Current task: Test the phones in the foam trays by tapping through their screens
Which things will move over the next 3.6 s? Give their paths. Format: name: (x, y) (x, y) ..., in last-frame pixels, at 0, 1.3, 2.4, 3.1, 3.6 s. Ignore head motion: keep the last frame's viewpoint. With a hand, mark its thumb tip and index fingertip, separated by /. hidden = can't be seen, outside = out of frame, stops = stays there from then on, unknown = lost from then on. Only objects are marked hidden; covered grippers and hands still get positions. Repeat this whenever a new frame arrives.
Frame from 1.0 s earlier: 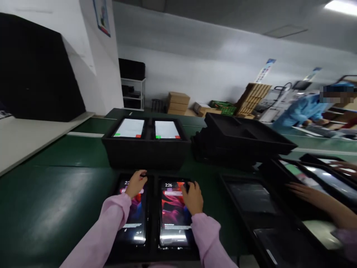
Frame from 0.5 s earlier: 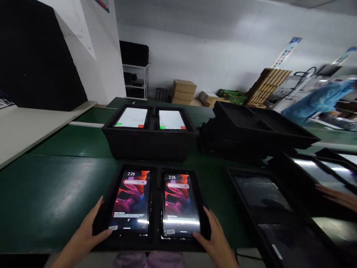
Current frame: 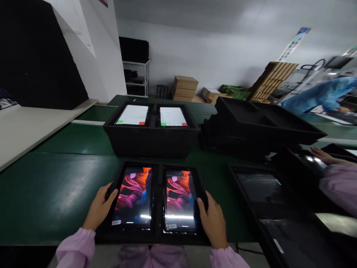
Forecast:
left hand: (116, 189)/(114, 183) (126, 205)/(113, 187) (117, 202)/(110, 189) (127, 205)/(125, 193) (126, 206)/(125, 194)
right hand: (202, 200)/(206, 193) (193, 209)/(205, 198) (196, 205)/(202, 196) (182, 212)/(182, 202) (185, 208)/(188, 199)

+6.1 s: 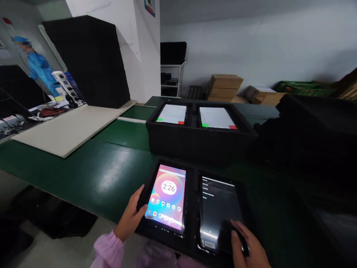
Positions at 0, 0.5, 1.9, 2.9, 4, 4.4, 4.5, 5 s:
left hand: (144, 204)/(142, 186) (153, 186)/(152, 174) (162, 187)/(172, 178) (154, 188)/(151, 173) (155, 181)/(160, 171) (154, 179)/(158, 170) (153, 177)/(153, 166) (154, 176)/(152, 166)

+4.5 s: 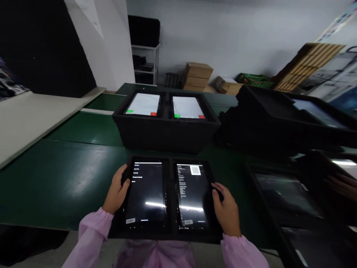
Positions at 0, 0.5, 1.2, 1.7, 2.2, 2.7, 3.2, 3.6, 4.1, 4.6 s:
left hand: (128, 177)/(127, 166) (129, 176)/(126, 165) (133, 181)/(127, 167) (130, 178)/(127, 167) (135, 179)/(130, 163) (140, 180)/(144, 174) (134, 174)/(136, 163) (134, 173)/(135, 163) (134, 178)/(138, 168) (135, 175)/(138, 165)
right hand: (215, 191)/(214, 184) (215, 191)/(212, 185) (212, 194)/(211, 187) (212, 194)/(210, 187) (212, 193)/(209, 186) (211, 191)/(209, 185) (203, 176)/(198, 169) (203, 175)/(199, 169) (205, 176)/(202, 171) (204, 176)/(202, 170)

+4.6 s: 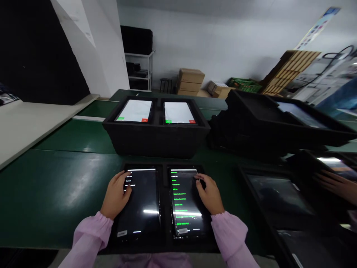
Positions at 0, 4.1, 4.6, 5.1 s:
black foam tray with two tablets: (165, 205) (152, 100) (156, 98) (152, 102)
stack of black foam trays with tablets: (157, 130) (150, 123) (154, 122) (148, 127)
right hand: (198, 181)/(196, 175) (206, 111)/(199, 112) (207, 112)/(198, 113) (187, 144)/(188, 142)

